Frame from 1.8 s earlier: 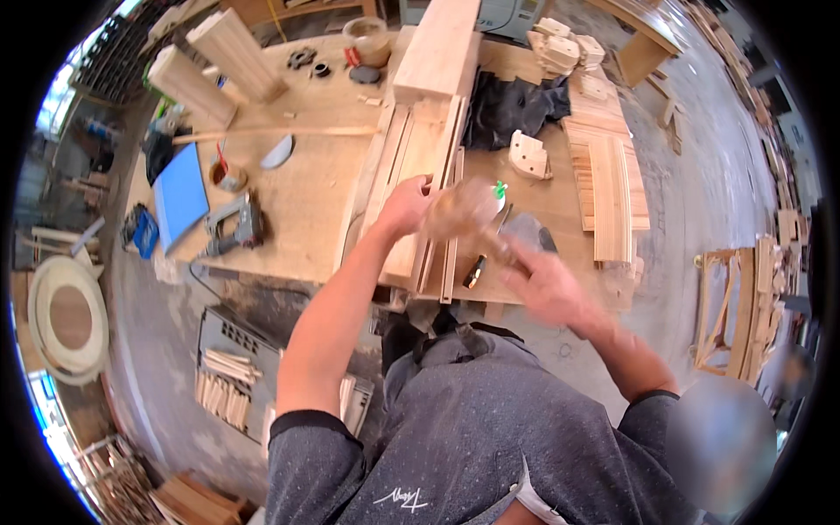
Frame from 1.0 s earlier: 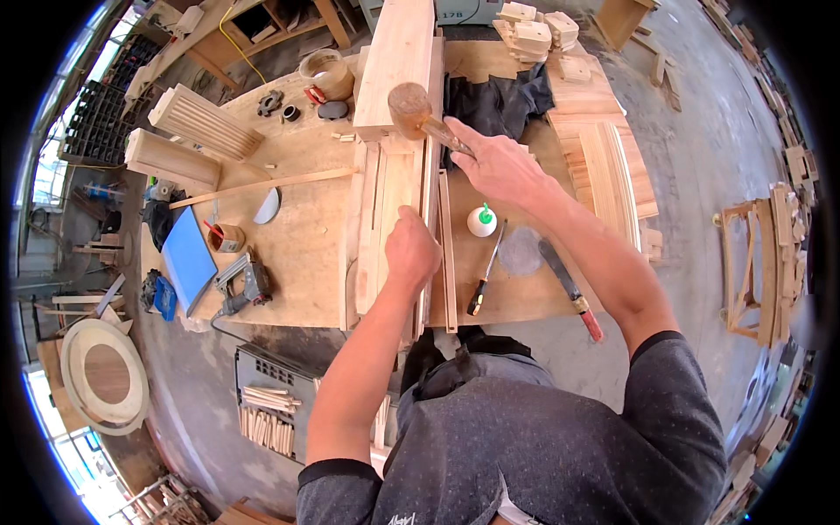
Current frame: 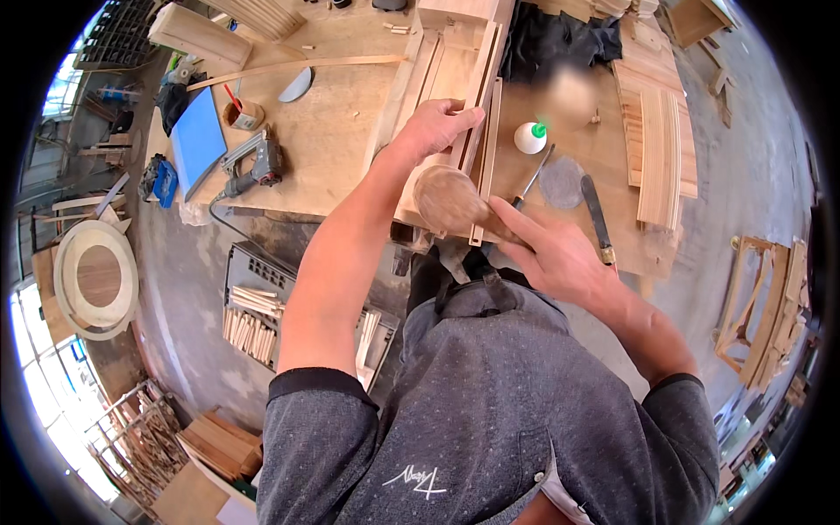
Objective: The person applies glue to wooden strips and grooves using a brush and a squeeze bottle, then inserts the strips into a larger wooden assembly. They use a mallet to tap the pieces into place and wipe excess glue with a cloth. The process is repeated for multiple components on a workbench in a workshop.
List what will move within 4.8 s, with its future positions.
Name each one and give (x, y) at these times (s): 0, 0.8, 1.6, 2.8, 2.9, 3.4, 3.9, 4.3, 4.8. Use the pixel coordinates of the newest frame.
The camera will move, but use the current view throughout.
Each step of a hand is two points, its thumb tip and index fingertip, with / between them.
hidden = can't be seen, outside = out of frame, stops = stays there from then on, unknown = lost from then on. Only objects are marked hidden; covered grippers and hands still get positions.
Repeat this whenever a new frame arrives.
wooden mallet: (472, 213) (600, 203) (600, 196) stops
left hand: (487, 111)/(474, 113) (390, 251)/(362, 237) (414, 257)/(411, 258) (416, 264)/(415, 256) (415, 269)/(413, 267) (405, 255)/(416, 258) (400, 255)/(410, 256) (401, 256)/(408, 256) (413, 260)/(394, 249)
right hand: (507, 249)/(492, 201) (592, 213)/(596, 219) (454, 157)/(463, 158) (462, 161)/(470, 173) (463, 161)/(471, 172) (454, 157)/(467, 174) (456, 159)/(466, 170) (452, 137)/(472, 153) (461, 135)/(467, 142)

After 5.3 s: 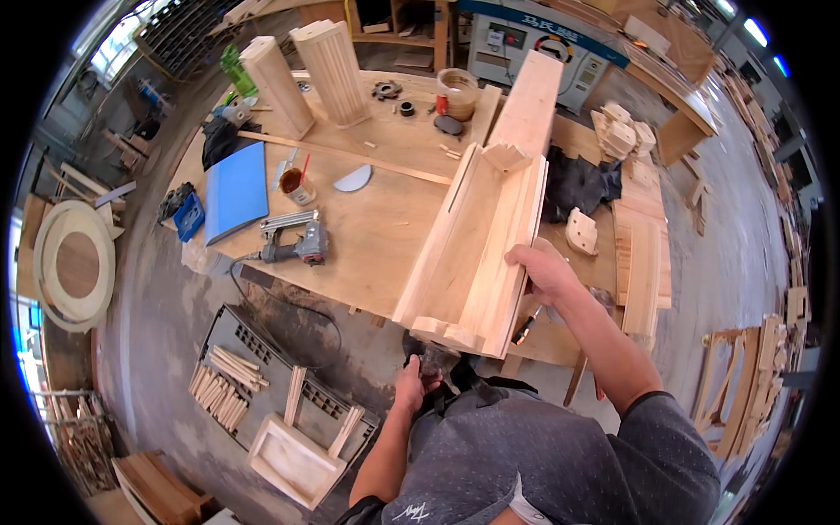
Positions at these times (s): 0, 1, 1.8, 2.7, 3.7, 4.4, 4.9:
fluted wooden assembly with end caps: (475, 252) (368, 78) (339, 82) (345, 89) stops
left hand: (413, 355)/(431, 362) (336, 401)/(342, 405) (332, 385)/(336, 388) (346, 400)/(351, 404) (329, 355)/(334, 358) (398, 297)/(392, 289) (409, 295)/(394, 284)
right hand: (507, 253)/(500, 250) (389, 94)/(370, 97) (366, 119)/(352, 131) (383, 166)/(381, 163) (375, 211)/(374, 208) (618, 211)/(622, 208) (581, 251)/(598, 217)

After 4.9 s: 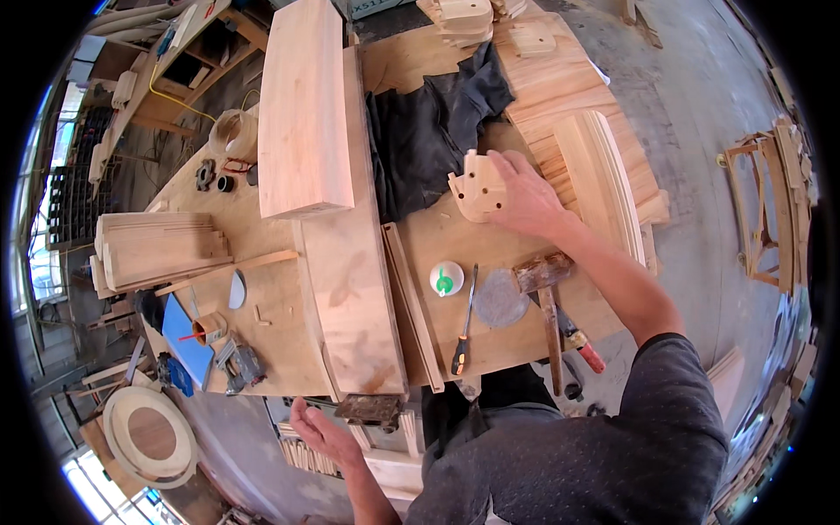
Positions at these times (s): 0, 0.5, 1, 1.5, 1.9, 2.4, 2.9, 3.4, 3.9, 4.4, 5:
wooden corner block with three holes: (483, 185) (481, 197) (477, 201) (341, 281) (330, 240) (337, 264) (289, 161) (288, 118) stops
wooden corner block with three holes: (465, 196) (466, 200) (467, 204) (338, 284) (343, 282) (348, 302) (293, 260) (307, 182) (298, 174) stops
white glue bottle with green nozzle: (446, 278) (446, 278) (446, 278) (446, 278) (446, 278) (446, 278) (446, 278) (446, 278) (446, 278) (471, 254) (287, 136)
left hand: (309, 411)/(298, 400) (313, 410)/(300, 400) (304, 400)/(295, 391) (302, 390)/(293, 382) (302, 383)/(295, 373) (367, 315)/(327, 273) (318, 282)/(268, 244) (325, 201)/(282, 178) (297, 244)/(281, 241) (334, 251)/(326, 252) (335, 257)/(326, 256)
right hand: (490, 217)/(493, 153) (496, 223)/(491, 173) (495, 227)/(488, 170) (373, 296)/(341, 245) (362, 260)/(326, 204) (367, 289)/(335, 225) (312, 197)/(285, 119) (357, 144)/(363, 93) (467, 303)/(482, 256) (485, 245)/(486, 224) (326, 113)/(345, 85)

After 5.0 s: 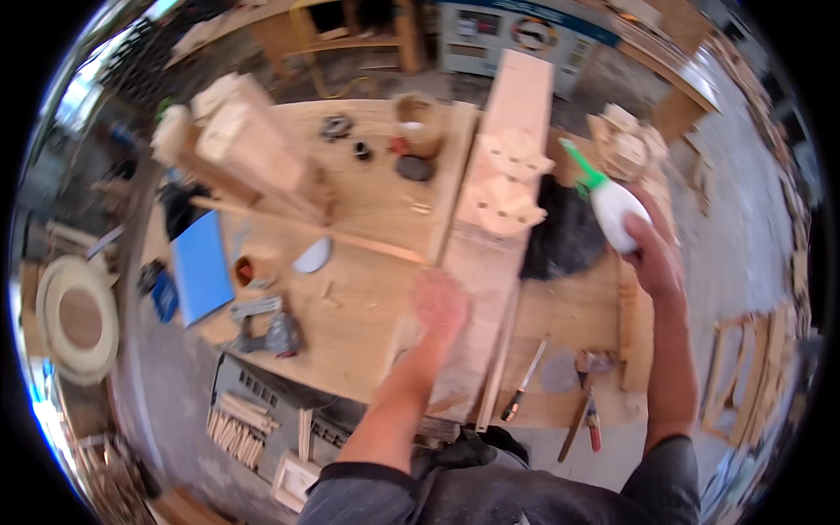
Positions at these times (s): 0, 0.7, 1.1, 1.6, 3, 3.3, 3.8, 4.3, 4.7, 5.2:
white glue bottle with green nozzle: (614, 210) (572, 151) (560, 143) (559, 142) (591, 154) (590, 154) (580, 168) (590, 206) (582, 209) (578, 206)
right hand: (629, 213)/(618, 192) (572, 151)/(582, 139) (559, 137)/(568, 135) (558, 133)/(564, 134) (584, 158)/(597, 135) (584, 156)/(597, 135) (577, 175)/(575, 143) (586, 222)/(589, 181) (579, 225)/(581, 185) (573, 219)/(578, 186)

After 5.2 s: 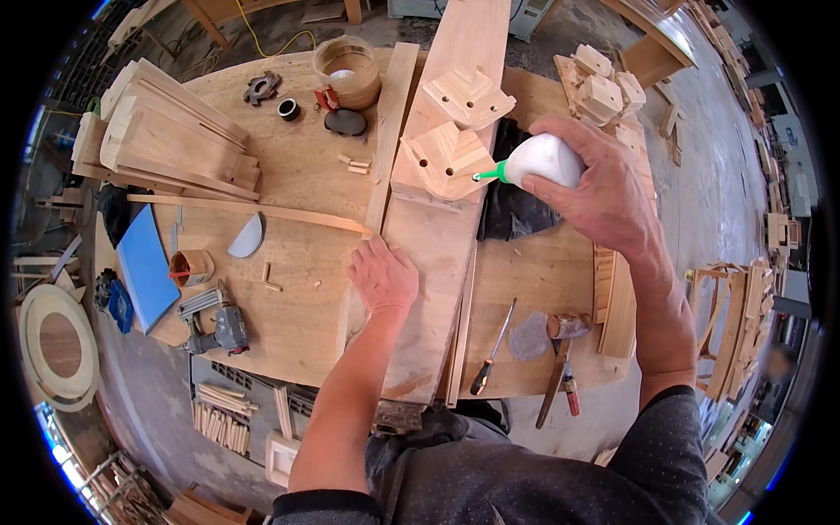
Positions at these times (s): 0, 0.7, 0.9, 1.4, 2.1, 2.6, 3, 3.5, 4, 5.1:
white glue bottle with green nozzle: (541, 161) (519, 178) (493, 178) (473, 174) (468, 173) (469, 177) (574, 220) (567, 264) stops
fluted L-shaped wooden piece: (618, 302) (618, 302) (618, 302) (618, 302) (618, 302) (618, 302) (618, 302) (618, 302) (661, 308) (579, 434)
left hand: (394, 247)/(382, 246) (396, 249)/(383, 245) (396, 248)/(383, 245) (397, 248)/(385, 245) (396, 248)/(385, 246) (397, 248)/(384, 246) (394, 246)/(382, 244) (386, 242)/(373, 240) (350, 278)/(336, 262) (525, 394)/(512, 364)
right hand: (534, 176)/(539, 133) (530, 202)/(514, 156) (507, 201)/(489, 156) (488, 194)/(478, 148) (485, 189)/(470, 144) (491, 201)/(470, 165) (577, 235)/(577, 206) (553, 263)/(569, 246) (621, 286)/(651, 270) (508, 371)/(544, 310)

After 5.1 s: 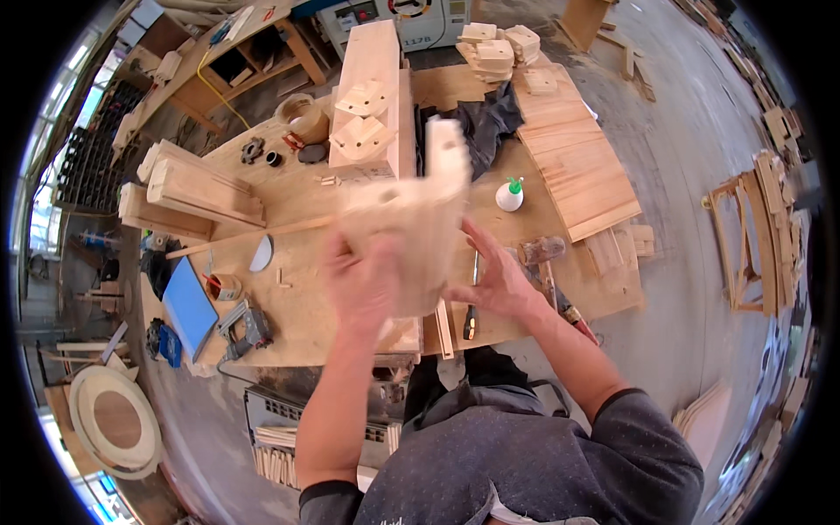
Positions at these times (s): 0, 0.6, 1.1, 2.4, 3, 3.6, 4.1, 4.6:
white glue bottle with green nozzle: (509, 196) (516, 199) (510, 158) (418, 217) (367, 279) (321, 329) (308, 310) (298, 296)
fluted L-shaped wooden piece: (409, 230) (321, 252) (331, 246) (321, 277) stops
left hand: (384, 230)/(381, 221) (274, 278)/(306, 251) (293, 258)/(312, 243) (281, 277)/(316, 244) (281, 277)/(318, 243) (284, 274)/(320, 244) (290, 271)/(323, 241) (290, 270)/(325, 238)
right hand: (455, 282)/(472, 222) (507, 211)/(523, 190) (507, 188)/(511, 138) (407, 229)/(408, 166) (385, 299)/(329, 239) (354, 336)/(279, 318) (337, 321)/(263, 291) (330, 310)/(252, 275)

